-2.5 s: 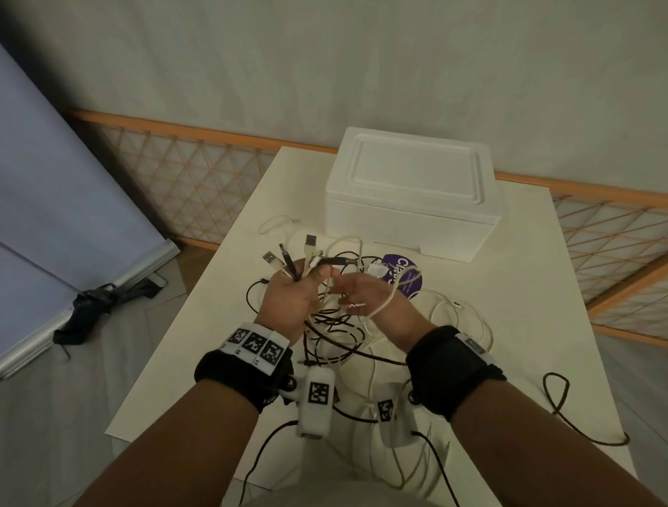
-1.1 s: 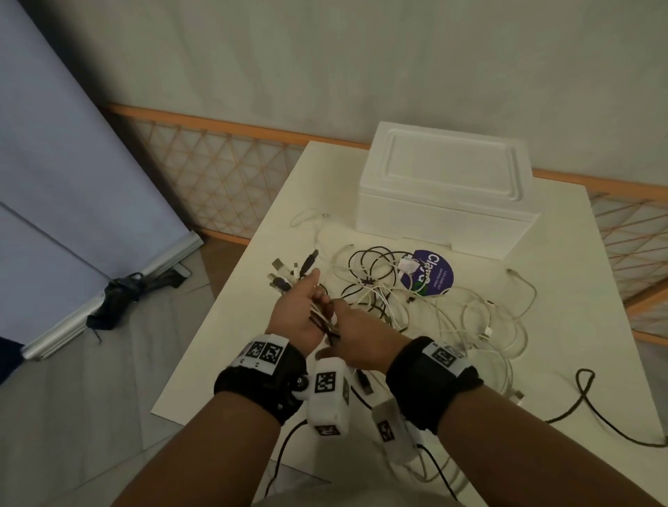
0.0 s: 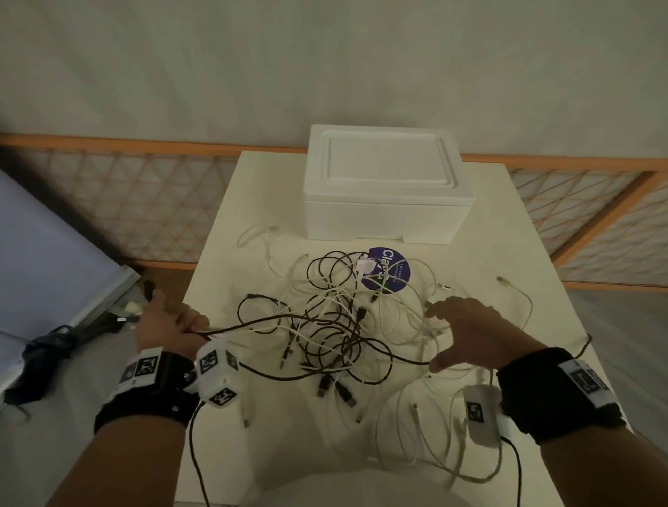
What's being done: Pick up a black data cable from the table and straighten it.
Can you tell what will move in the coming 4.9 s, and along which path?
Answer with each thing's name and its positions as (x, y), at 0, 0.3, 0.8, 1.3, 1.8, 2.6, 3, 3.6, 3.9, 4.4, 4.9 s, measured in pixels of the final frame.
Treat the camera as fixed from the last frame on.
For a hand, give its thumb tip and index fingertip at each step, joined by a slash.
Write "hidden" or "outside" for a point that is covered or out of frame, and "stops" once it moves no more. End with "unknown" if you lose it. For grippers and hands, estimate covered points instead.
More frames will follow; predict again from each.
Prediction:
bunch of black and white cables: (183, 326) (240, 299) (246, 341) (272, 334) (290, 321) (243, 318) (279, 304) (277, 294) (292, 303) (288, 297) (294, 336)
black data cable: (334, 345) (334, 345) (334, 345) (305, 349) (315, 333) (316, 337) (311, 323) (322, 311) (364, 274) (358, 231) (431, 286)
left hand: (157, 290)/(168, 313) (236, 255)/(225, 285) (250, 299)/(252, 323) (290, 336)/(286, 336) (317, 297)/(320, 302) (265, 288)/(254, 302) (306, 284)/(309, 289) (315, 276)/(310, 269) (323, 288)/(327, 291) (308, 275)/(316, 275) (314, 316)/(309, 334)
right hand: (426, 365)/(424, 314) (342, 308)/(350, 263) (324, 357)/(339, 371) (323, 338)/(322, 338) (303, 291)/(317, 289) (335, 309)/(329, 310) (317, 281)/(311, 274) (321, 297)/(314, 298) (326, 259)/(331, 244) (314, 310)/(315, 310) (378, 254)/(379, 262)

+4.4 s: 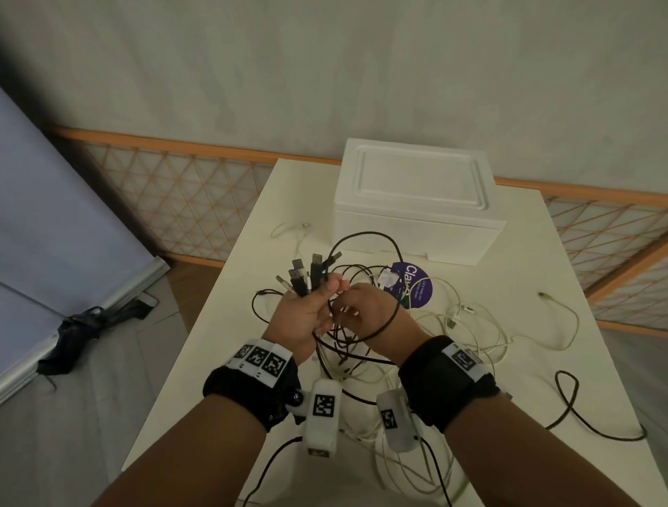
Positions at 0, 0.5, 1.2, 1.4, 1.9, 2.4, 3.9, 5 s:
bunch of black and white cables: (311, 299) (312, 339) (295, 326) (288, 344) (240, 383) (271, 369) (303, 332) (311, 314)
black data cable: (386, 240) (453, 302) (395, 343) (396, 347) (336, 414) hidden hidden hidden
long black data cable: hidden (346, 331) (346, 331) (346, 331) (339, 347) (340, 332) (341, 341) (380, 330)
left hand: (332, 280)/(340, 281) (333, 321)/(326, 339) (300, 273)/(302, 309) (281, 294)/(295, 311) (257, 352)/(253, 363) (281, 362)/(278, 355) (311, 315)/(325, 318) (339, 307)/(335, 303)
right hand: (334, 315)/(334, 315) (402, 266)/(402, 274) (299, 382)/(303, 299) (312, 391)/(305, 360) (333, 372)/(348, 382) (325, 365)/(318, 363) (315, 309)/(325, 336) (363, 279)/(374, 297)

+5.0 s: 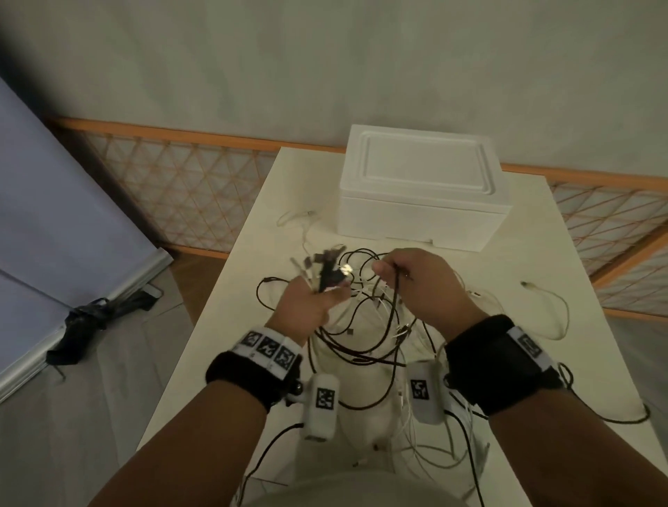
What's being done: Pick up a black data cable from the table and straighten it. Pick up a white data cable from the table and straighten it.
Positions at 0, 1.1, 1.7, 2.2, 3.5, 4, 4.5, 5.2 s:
bunch of black and white cables: (319, 298) (340, 261) (348, 285) (334, 275) (334, 296) (311, 286) (315, 293) (312, 377)
long black data cable: (391, 308) (449, 209) (462, 250) (458, 240) (518, 257) (481, 257) (480, 288) (527, 306)
left hand: (347, 290)/(343, 286) (359, 247)/(363, 246) (372, 286)/(368, 284) (353, 272)/(348, 272) (359, 287)/(348, 297) (328, 269)/(327, 269) (329, 256)/(331, 273) (304, 329)/(304, 344)
right hand: (372, 261)/(382, 280) (356, 284)/(354, 277) (368, 263)/(369, 261) (391, 262)/(383, 264) (473, 168)/(465, 174) (415, 379)/(433, 370) (329, 348)/(328, 301) (427, 402)/(444, 386)

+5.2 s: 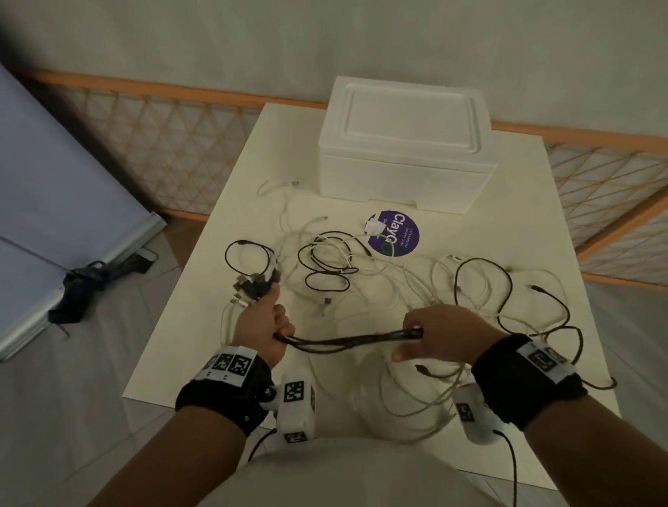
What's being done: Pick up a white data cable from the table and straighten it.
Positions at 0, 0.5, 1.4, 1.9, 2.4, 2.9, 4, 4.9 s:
bunch of black and white cables: (282, 332) (278, 332) (301, 290) (275, 273) (272, 269) (295, 260) (293, 235) (310, 246)
long black data cable: (485, 263) (454, 248) (451, 242) (458, 239) (457, 246) (463, 249) (459, 242) (467, 249)
white data cable: (350, 277) (338, 275) (326, 259) (317, 278) (322, 274) (330, 249) (284, 254) (308, 256)
left hand: (278, 287)/(275, 301) (287, 303)/(294, 319) (319, 271)/(321, 278) (275, 231)/(286, 239) (288, 240)/(296, 246) (318, 238)/(320, 249) (323, 216)/(317, 216) (337, 227)/(335, 233)
right hand: (388, 356)/(411, 342) (330, 302)/(329, 302) (318, 263)/(321, 261) (311, 286)/(304, 288) (324, 286)/(316, 288) (336, 239)/(331, 234) (326, 242)/(328, 248) (345, 240)/(349, 215)

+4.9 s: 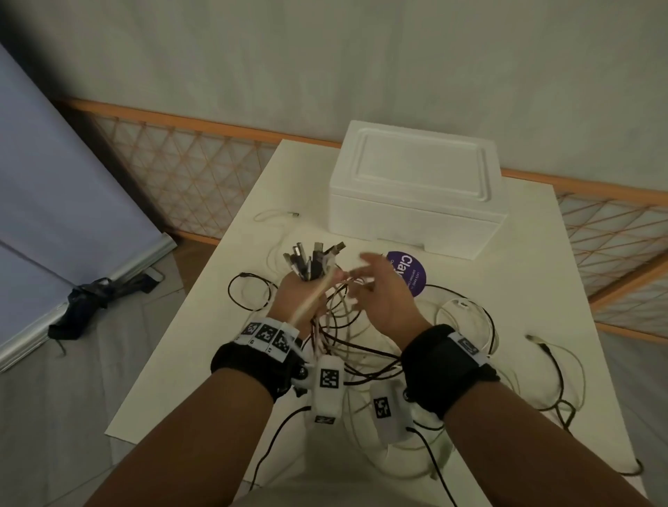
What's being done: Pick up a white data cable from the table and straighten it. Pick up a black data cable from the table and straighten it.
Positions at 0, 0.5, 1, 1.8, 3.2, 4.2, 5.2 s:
bunch of black and white cables: (313, 287) (309, 289) (318, 255) (320, 293) (321, 311) (255, 310) (262, 294)
long black data cable: (475, 303) (468, 299) (471, 288) hidden (471, 310) (461, 304) (450, 298)
white data cable: (311, 298) (299, 341) (273, 363) (512, 297) (483, 420) (437, 463) (397, 382)
left hand: (342, 270)/(340, 276) (340, 277)/(338, 273) (346, 231)/(346, 234) (350, 282)/(343, 290) (349, 295)/(352, 297) (261, 278)/(265, 294) (276, 269)/(276, 289)
right hand: (349, 283)/(355, 258) (340, 263)/(337, 268) (336, 281)/(340, 285) (395, 205)/(388, 209) (354, 294)/(354, 302) (323, 455)/(349, 473) (315, 305)/(315, 315)

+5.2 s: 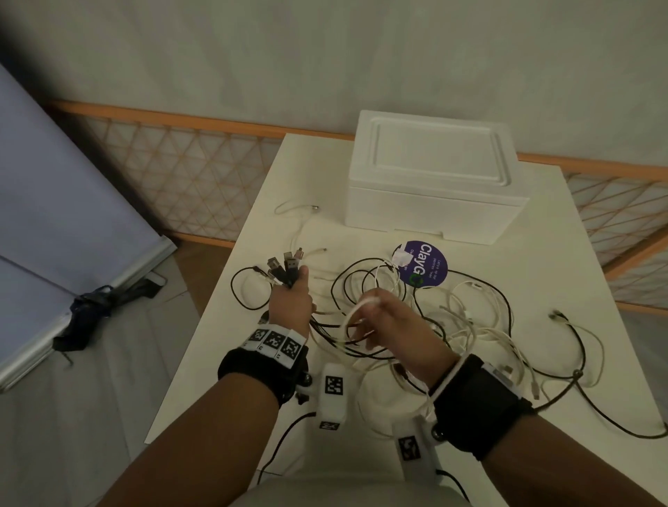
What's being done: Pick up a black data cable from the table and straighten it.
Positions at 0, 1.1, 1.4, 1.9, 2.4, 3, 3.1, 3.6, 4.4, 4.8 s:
bunch of black and white cables: (292, 293) (335, 306) (273, 318) (263, 348) (241, 350) (267, 319) (273, 318) (294, 301) (287, 302) (251, 304)
long black data cable: (485, 284) (517, 276) (520, 290) (504, 287) (470, 283) (482, 277) (490, 279) (490, 275) (489, 280) (488, 285)
white data cable: (444, 371) (535, 310) (510, 312) (485, 346) (458, 330) (468, 332) (475, 332) (484, 331) (480, 336) (471, 337)
short coiled black cable: (250, 287) (250, 287) (250, 287) (250, 287) (250, 287) (314, 282) (314, 280) (314, 284) (308, 319) (298, 318)
left hand: (304, 266)/(306, 286) (326, 258)/(333, 277) (246, 278)/(249, 295) (264, 320)/(271, 317) (247, 319)/(259, 335) (284, 300)/(289, 302) (292, 298)/(296, 298) (311, 275)/(314, 271) (299, 273)/(307, 272) (262, 270)/(260, 283)
right hand: (357, 301)/(357, 310) (384, 345)/(384, 333) (436, 333)/(433, 330) (423, 345)/(423, 323) (272, 318)/(263, 321) (332, 299)/(329, 297) (329, 295)/(327, 294) (310, 268)/(314, 274) (295, 289)/(298, 284) (315, 306)/(329, 321)

